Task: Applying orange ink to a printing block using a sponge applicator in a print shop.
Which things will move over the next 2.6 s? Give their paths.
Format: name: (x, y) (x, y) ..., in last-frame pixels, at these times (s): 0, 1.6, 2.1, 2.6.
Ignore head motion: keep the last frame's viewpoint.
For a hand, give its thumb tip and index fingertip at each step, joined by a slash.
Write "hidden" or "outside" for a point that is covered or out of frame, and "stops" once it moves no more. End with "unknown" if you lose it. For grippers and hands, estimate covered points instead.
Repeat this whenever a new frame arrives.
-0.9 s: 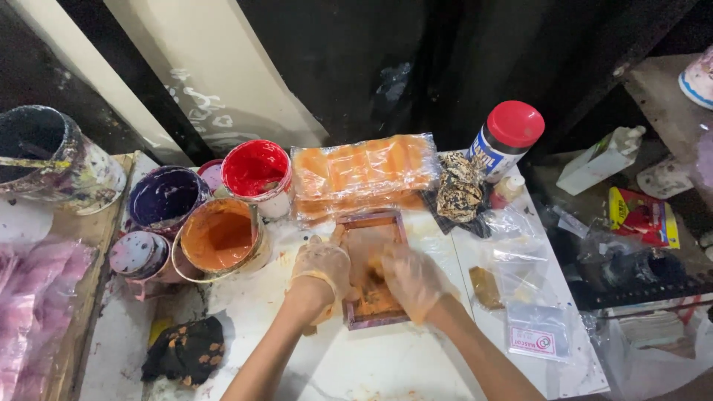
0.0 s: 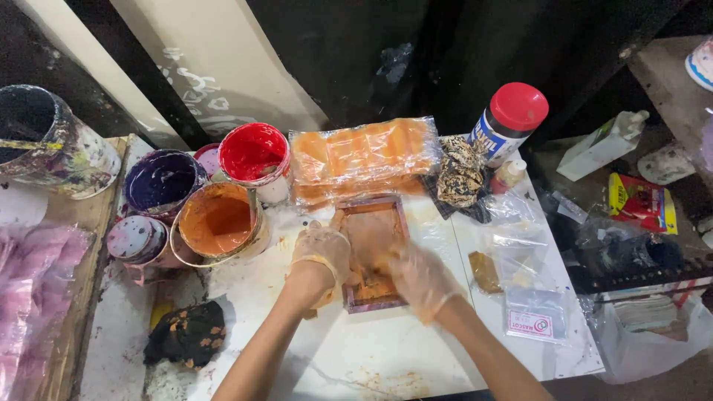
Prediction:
small ink-stained sponge applicator: (382, 271) (377, 271) (379, 285) (367, 219)
left hand: (344, 263)/(343, 226) (343, 262)/(339, 241) (346, 262)/(344, 230) (354, 272)/(344, 233)
right hand: (395, 276)/(376, 267) (403, 286)/(391, 275) (413, 304)/(396, 292) (373, 219)/(381, 224)

